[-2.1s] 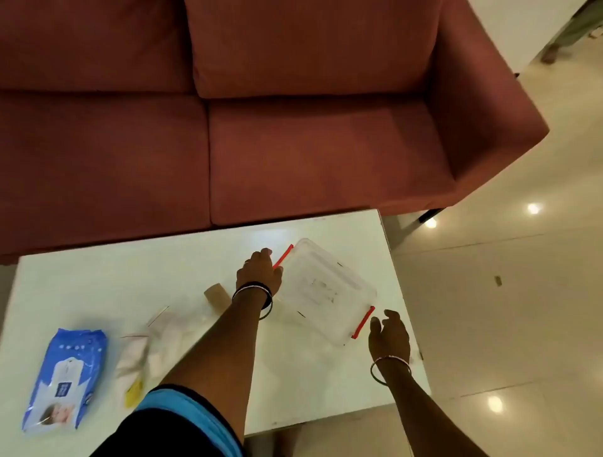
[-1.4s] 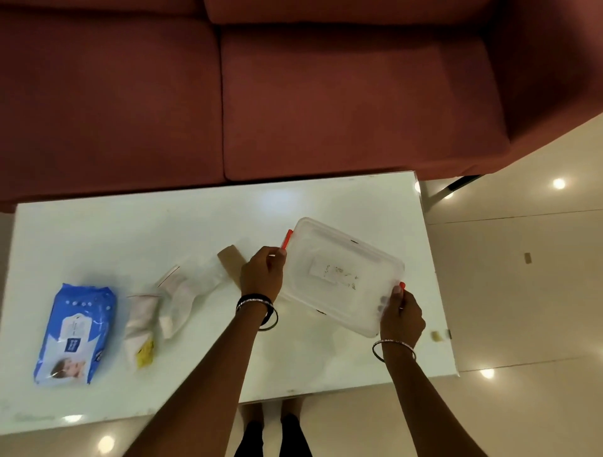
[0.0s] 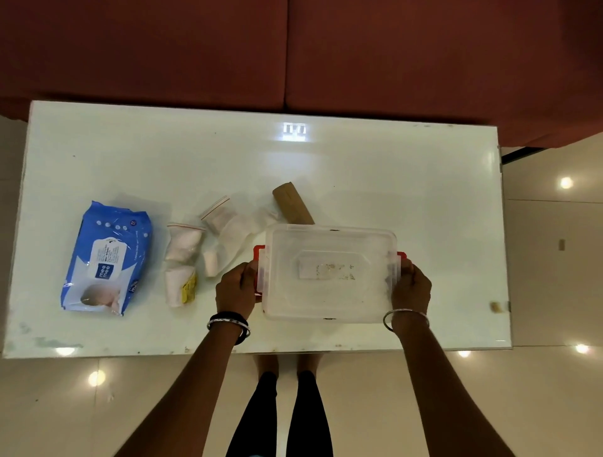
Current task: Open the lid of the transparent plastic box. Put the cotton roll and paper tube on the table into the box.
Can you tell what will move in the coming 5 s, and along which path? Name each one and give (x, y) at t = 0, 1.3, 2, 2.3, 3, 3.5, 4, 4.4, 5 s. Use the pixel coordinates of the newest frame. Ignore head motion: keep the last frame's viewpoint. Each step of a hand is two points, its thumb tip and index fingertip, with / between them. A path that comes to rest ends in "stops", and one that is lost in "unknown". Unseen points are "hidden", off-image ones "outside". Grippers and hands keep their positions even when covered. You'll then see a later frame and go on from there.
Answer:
clear plastic lid: (330, 272) (329, 270) (487, 255) (437, 221) (429, 223) stops
small zip bag of cotton: (184, 242) (184, 242) (184, 242) (184, 242) (184, 242) (184, 242) (162, 237) (180, 226) (263, 259)
small zip bag of cotton: (221, 217) (221, 217) (221, 217) (221, 217) (221, 217) (221, 217) (211, 205) (242, 165) (311, 259)
left hand: (250, 264)/(258, 270) (258, 262)/(269, 274) (253, 266)/(267, 272) (252, 266)/(266, 271) (226, 261)/(235, 267) (195, 243)/(169, 238) (176, 236)/(151, 234) (196, 226)/(179, 226) (275, 261)/(259, 260)
right hand: (407, 263)/(391, 266) (245, 295)/(268, 249) (515, 294)/(529, 280) (444, 279)/(453, 273) (410, 240)/(403, 231) (215, 203)/(232, 185) (203, 213)/(218, 201) (231, 175)/(246, 165) (301, 263)/(311, 259)

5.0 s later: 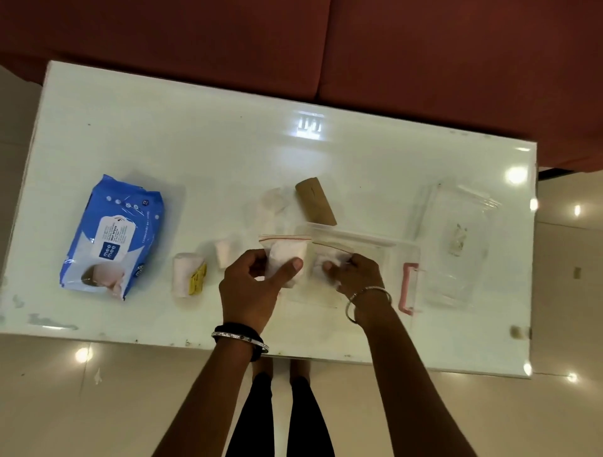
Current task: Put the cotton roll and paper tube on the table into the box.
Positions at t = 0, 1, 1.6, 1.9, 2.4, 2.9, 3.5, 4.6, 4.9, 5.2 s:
small zip bag of cotton: (285, 257) (343, 273) (336, 262) stops
small zip bag of cotton: (330, 261) (308, 256) stops
brown paper tube: (316, 202) (316, 202) (316, 202) (316, 202) (315, 178) (330, 290) (317, 291) (310, 289) stops
cotton roll with yellow label: (189, 274) (189, 274) (189, 274) (189, 274) (189, 274) (189, 274) (186, 275) (323, 331) (388, 290) (373, 264)
left hand: (297, 260)/(278, 257) (327, 293)/(313, 264) (287, 291)/(277, 270) (286, 291)/(275, 273) (224, 288)/(226, 279) (199, 290)/(197, 282) (207, 287)/(169, 271) (317, 350)/(316, 302) (289, 288)/(284, 267) (286, 288)/(281, 261)
right hand: (320, 265)/(330, 262) (339, 270)/(343, 265) (347, 245)/(359, 255) (320, 200)/(326, 198) (300, 186)/(321, 172) (319, 311)/(335, 280) (316, 296)/(338, 286) (318, 354)/(324, 314) (378, 295)/(388, 293) (362, 264)/(377, 278)

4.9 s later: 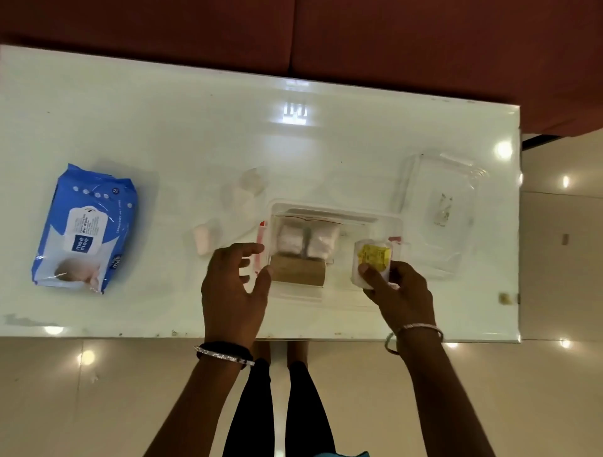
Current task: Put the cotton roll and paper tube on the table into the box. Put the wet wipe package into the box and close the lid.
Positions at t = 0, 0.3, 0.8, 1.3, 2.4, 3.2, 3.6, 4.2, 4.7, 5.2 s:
cotton roll with yellow label: (371, 263) (357, 239) (346, 233) stops
white gauze bandage roll: (204, 239) (204, 239) (204, 239) (201, 236) (236, 239) (280, 274) (290, 276) (295, 271) (287, 269) (278, 275)
left hand: (269, 267)/(261, 246) (266, 268)/(260, 241) (211, 254)/(209, 250) (214, 234)/(196, 233) (184, 233)/(207, 238) (271, 292)/(271, 255) (284, 282)/(288, 259) (265, 267)/(280, 259) (255, 265)/(276, 259) (271, 284)/(274, 256)
right hand: (361, 268)/(373, 267) (346, 240)/(363, 253) (351, 245)/(370, 232) (274, 232)/(270, 226) (230, 253)/(242, 227) (294, 279)/(291, 261) (299, 292)/(302, 255) (305, 290)/(304, 255) (300, 281)/(298, 251) (295, 270)/(288, 254)

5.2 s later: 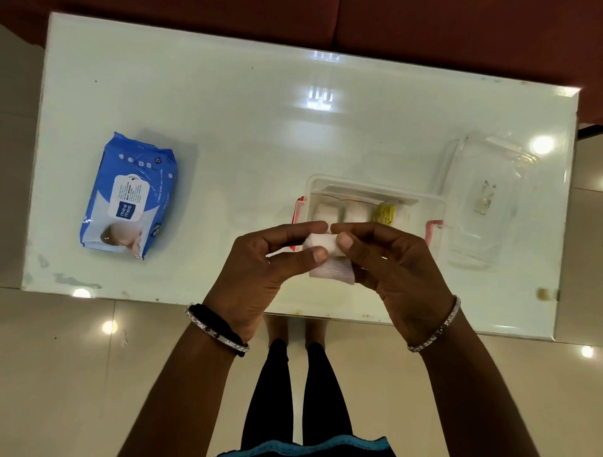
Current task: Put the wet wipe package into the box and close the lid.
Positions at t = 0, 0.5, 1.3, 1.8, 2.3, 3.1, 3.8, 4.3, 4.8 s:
white gauze bandage roll: (327, 245) (326, 237) (326, 234) (331, 233) (334, 231) (349, 265) (371, 251) (370, 249) (365, 236)
left hand: (323, 252)/(323, 226) (317, 243)/(319, 227) (326, 240)/(327, 218) (326, 227)/(330, 220) (327, 218)/(330, 221) (347, 277)/(344, 249) (302, 256)/(312, 224) (306, 251)/(309, 224) (170, 240)/(168, 230)
right hand: (347, 241)/(336, 226) (349, 233)/(338, 215) (349, 232)/(340, 214) (348, 235)/(342, 212) (350, 232)/(348, 214) (349, 284)/(354, 254) (369, 252)/(378, 259) (368, 252)/(384, 254) (264, 205)/(254, 202)

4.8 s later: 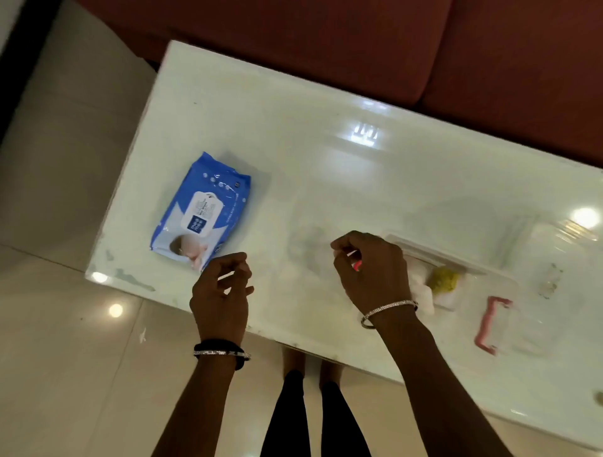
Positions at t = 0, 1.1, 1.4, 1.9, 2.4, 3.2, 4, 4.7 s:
blue wet wipes pack: (202, 212) (214, 226) (260, 235) (413, 306) (377, 347) (353, 301) (437, 308) (425, 299)
left hand: (242, 267)/(243, 257) (198, 252)/(196, 243) (230, 260)/(233, 241) (376, 295)/(368, 278) (362, 341)/(350, 343) (335, 308)/(326, 279) (434, 286)/(400, 280) (431, 337)/(432, 289)
right hand: (341, 253)/(331, 249) (252, 202)/(264, 206) (308, 242)/(330, 234) (459, 342)/(452, 315) (476, 354)/(461, 342) (425, 316)/(428, 315) (482, 316)/(480, 318) (473, 310)/(489, 297)

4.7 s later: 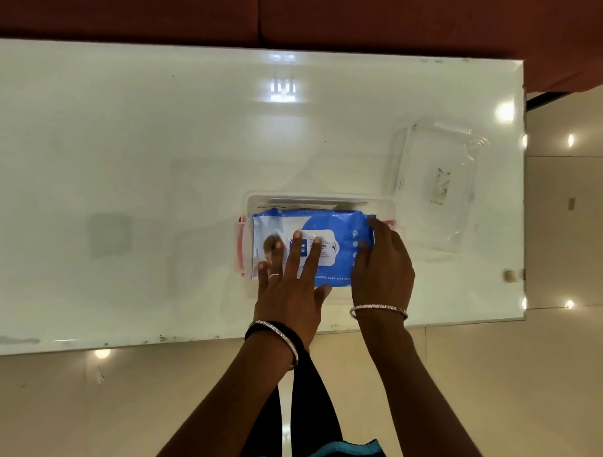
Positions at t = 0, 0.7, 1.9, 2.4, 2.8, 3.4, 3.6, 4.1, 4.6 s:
clear plastic lid: (440, 187) (440, 187) (459, 158) (323, 251) (324, 249) (321, 251) (323, 252) (324, 243) (320, 247)
left hand: (328, 283)/(316, 236) (328, 275)/(327, 237) (303, 251)/(314, 239) (243, 252)/(248, 247) (250, 260)/(229, 259) (246, 267)/(229, 266) (248, 273)/(232, 276) (241, 252)/(232, 255) (244, 250)/(235, 234)
right hand: (359, 242)/(373, 223) (436, 222)/(463, 224) (470, 218)/(491, 220) (389, 287)/(363, 293) (387, 316)/(360, 287) (356, 283)/(382, 242) (374, 268)/(408, 244) (393, 254)/(404, 240) (381, 255)/(375, 252)

